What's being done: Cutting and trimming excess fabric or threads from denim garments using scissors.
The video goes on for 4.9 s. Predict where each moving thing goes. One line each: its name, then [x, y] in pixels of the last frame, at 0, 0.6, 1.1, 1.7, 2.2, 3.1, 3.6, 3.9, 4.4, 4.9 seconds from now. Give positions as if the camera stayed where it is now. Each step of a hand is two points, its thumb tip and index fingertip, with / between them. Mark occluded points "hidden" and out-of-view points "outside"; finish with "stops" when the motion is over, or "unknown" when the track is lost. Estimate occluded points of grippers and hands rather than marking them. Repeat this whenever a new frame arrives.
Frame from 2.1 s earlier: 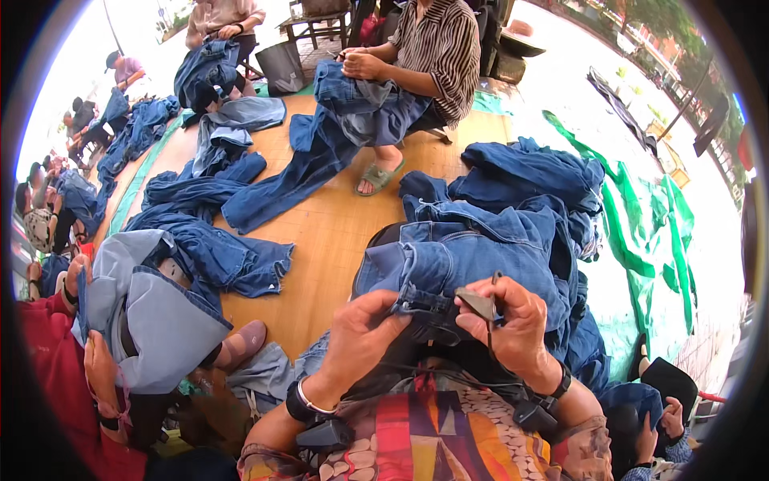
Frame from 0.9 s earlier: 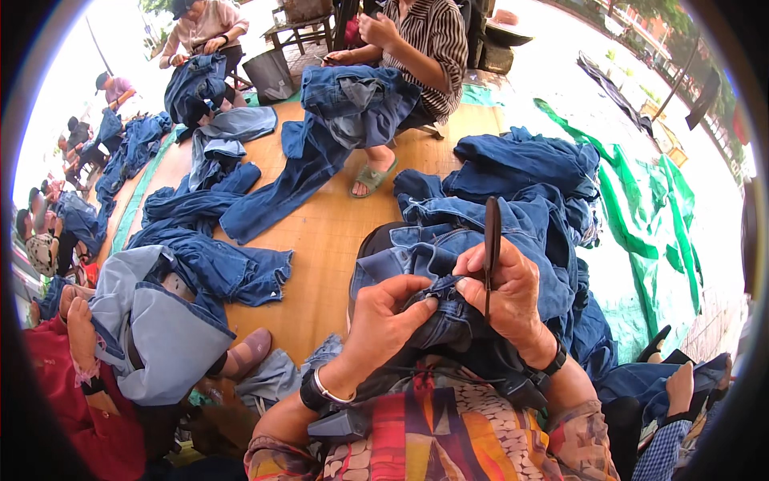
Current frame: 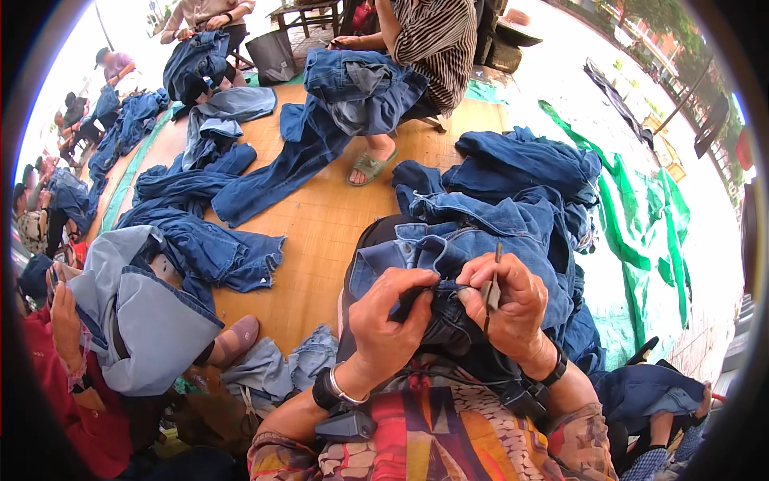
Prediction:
large metal scissors: [493, 291] [473, 274] [483, 269] [470, 316] [489, 232] [518, 266] [531, 266] [537, 271] [542, 271] [541, 285]
left hand: [427, 294]/[426, 274] [427, 296]/[433, 273] [435, 317]/[443, 296] [444, 307]/[458, 282] [442, 292]/[452, 270] [460, 277]/[471, 254] [467, 274]/[479, 254] [472, 284]/[484, 257] [469, 291]/[480, 264] [460, 300]/[470, 274]
right hand: [465, 294]/[479, 278] [457, 280]/[465, 269] [455, 294]/[468, 282] [473, 302]/[467, 289] [456, 286]/[467, 266] [518, 299]/[540, 241] [531, 299]/[561, 254] [535, 302]/[572, 263] [538, 299]/[572, 269] [528, 326]/[557, 284]

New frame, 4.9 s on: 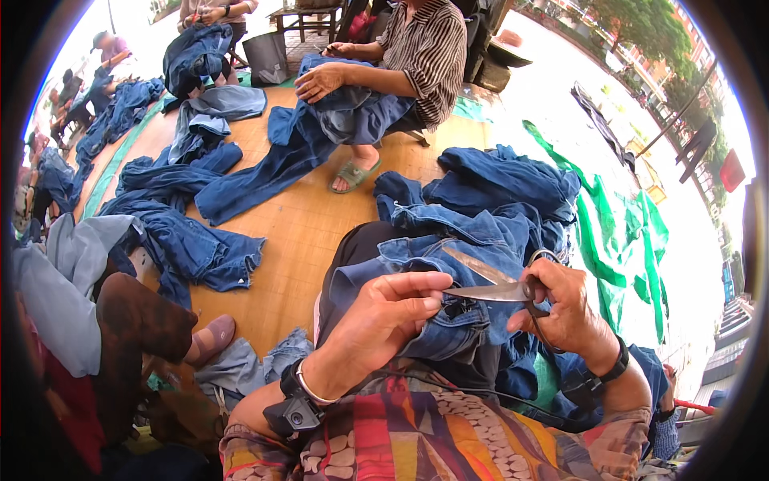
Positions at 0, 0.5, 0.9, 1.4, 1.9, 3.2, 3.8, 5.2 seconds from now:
large metal scissors: [514, 291] [533, 308] [526, 306] [524, 300] [526, 284] [450, 290] [490, 249] [442, 261]
left hand: [437, 302]/[447, 278] [446, 308]/[453, 282] [458, 303]/[460, 282] [460, 300]/[463, 279] [456, 295]/[459, 275] [428, 306]/[428, 281] [436, 311]/[445, 271] [430, 328]/[442, 316]
right hand: [502, 329]/[530, 290] [516, 332]/[551, 291] [512, 324]/[552, 286] [516, 311]/[554, 280] [521, 295]/[553, 277] [445, 321]/[459, 292] [461, 285]/[478, 258] [443, 305]/[436, 282]

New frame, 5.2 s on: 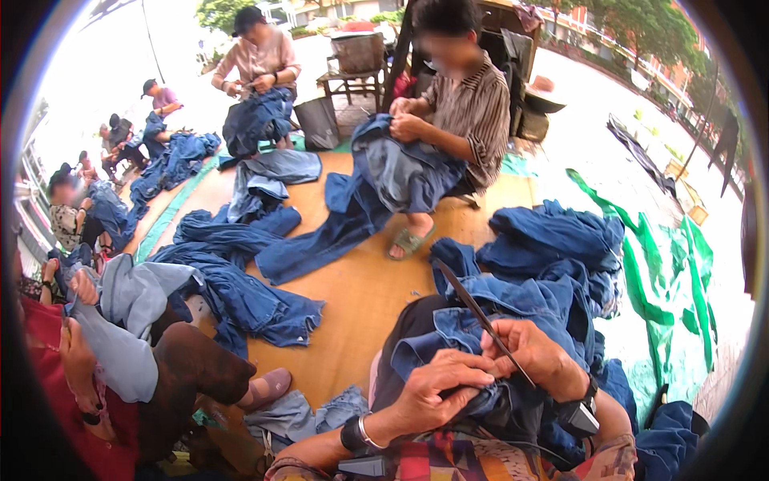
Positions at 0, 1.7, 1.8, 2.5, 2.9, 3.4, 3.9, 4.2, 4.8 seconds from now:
large metal scissors: [490, 331] [486, 317] [488, 317] [492, 320] [481, 296] [508, 307] [495, 352] [530, 341] hidden
blue denim jeans: [493, 325] [478, 335] [479, 335] [485, 338] [502, 352] [498, 334] [521, 320] [561, 333] [600, 356]
left hand: [477, 389]/[488, 379] [474, 346]/[470, 330] [472, 345]/[467, 328] [480, 341]/[474, 326] [470, 346]/[464, 329] [459, 348]/[453, 328] [462, 347]/[462, 324] [474, 317]/[478, 295] [571, 333]/[577, 311]
right hand: [490, 369]/[485, 348] [487, 336]/[488, 320] [487, 337]/[489, 320] [497, 341]/[499, 322] [489, 325]/[491, 307] [502, 347]/[508, 316] [486, 378]/[499, 350] [517, 370]/[534, 341] unknown

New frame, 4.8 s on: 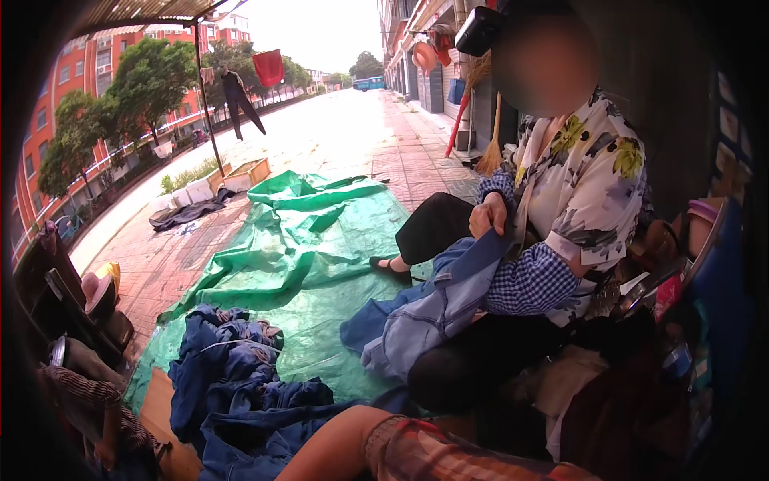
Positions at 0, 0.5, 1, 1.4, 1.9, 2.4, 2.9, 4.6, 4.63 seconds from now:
blue denim jeans: [264, 443] [265, 444] [258, 450] [250, 457] [237, 477] outside outside outside outside
left hand: outside/[212, 470] outside/[215, 473] outside outside outside outside outside outside outside

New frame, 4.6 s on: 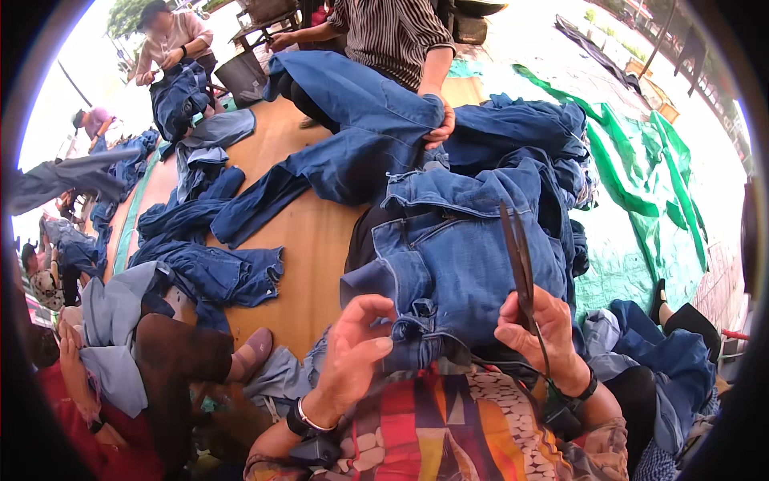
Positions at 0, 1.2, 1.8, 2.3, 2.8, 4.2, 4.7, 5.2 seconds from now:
large metal scissors: [525, 292] [523, 247] [563, 250] [549, 261] [531, 268] [534, 282] [544, 347] [563, 283]
blue denim jeans: [463, 267] [474, 226] [473, 237] [475, 236] [477, 235] [472, 246] [474, 242] [466, 241]
left hand: [390, 327]/[390, 310] [494, 278]/[489, 257] [463, 329]/[485, 296] [505, 289]/[522, 267] [501, 298]/[513, 278] [488, 321]/[491, 318] [487, 304]/[491, 306] [485, 298]/[493, 300]
right hand: [495, 327]/[511, 312] [496, 274]/[525, 261] [514, 283]/[538, 265] [516, 296]/[535, 272] [524, 291]/[538, 268] [507, 314]/[512, 305] [504, 334]/[522, 318] [506, 310]/[527, 286]

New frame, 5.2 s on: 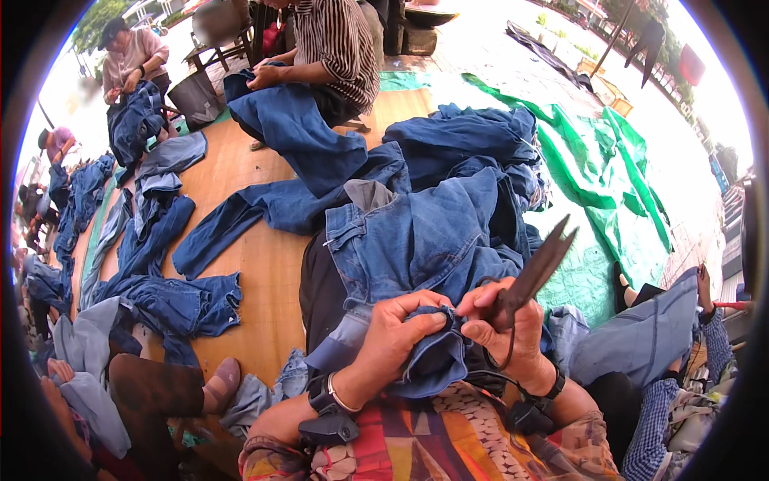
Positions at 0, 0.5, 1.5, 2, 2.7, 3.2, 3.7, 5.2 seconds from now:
large metal scissors: [517, 295] [477, 273] [480, 294] [479, 312] [482, 315] [510, 302] [451, 329] [501, 313]
blue denim jeans: [415, 262] [410, 263] [411, 262] [414, 261] [413, 262] [419, 273] [406, 272] [396, 266]
left hand: [440, 316]/[448, 317] [449, 317]/[454, 315] [439, 313]/[449, 306] [447, 313]/[451, 308] [443, 316]/[450, 311] [438, 339]/[439, 328] [435, 380]/[435, 357] [465, 329]/[472, 319]
right hand: [461, 326]/[480, 301] [449, 300]/[466, 283] [478, 343]/[493, 295] [474, 356]/[501, 312] [475, 346]/[503, 319] [484, 338]/[485, 325] [429, 384]/[456, 352] [473, 346]/[483, 325]

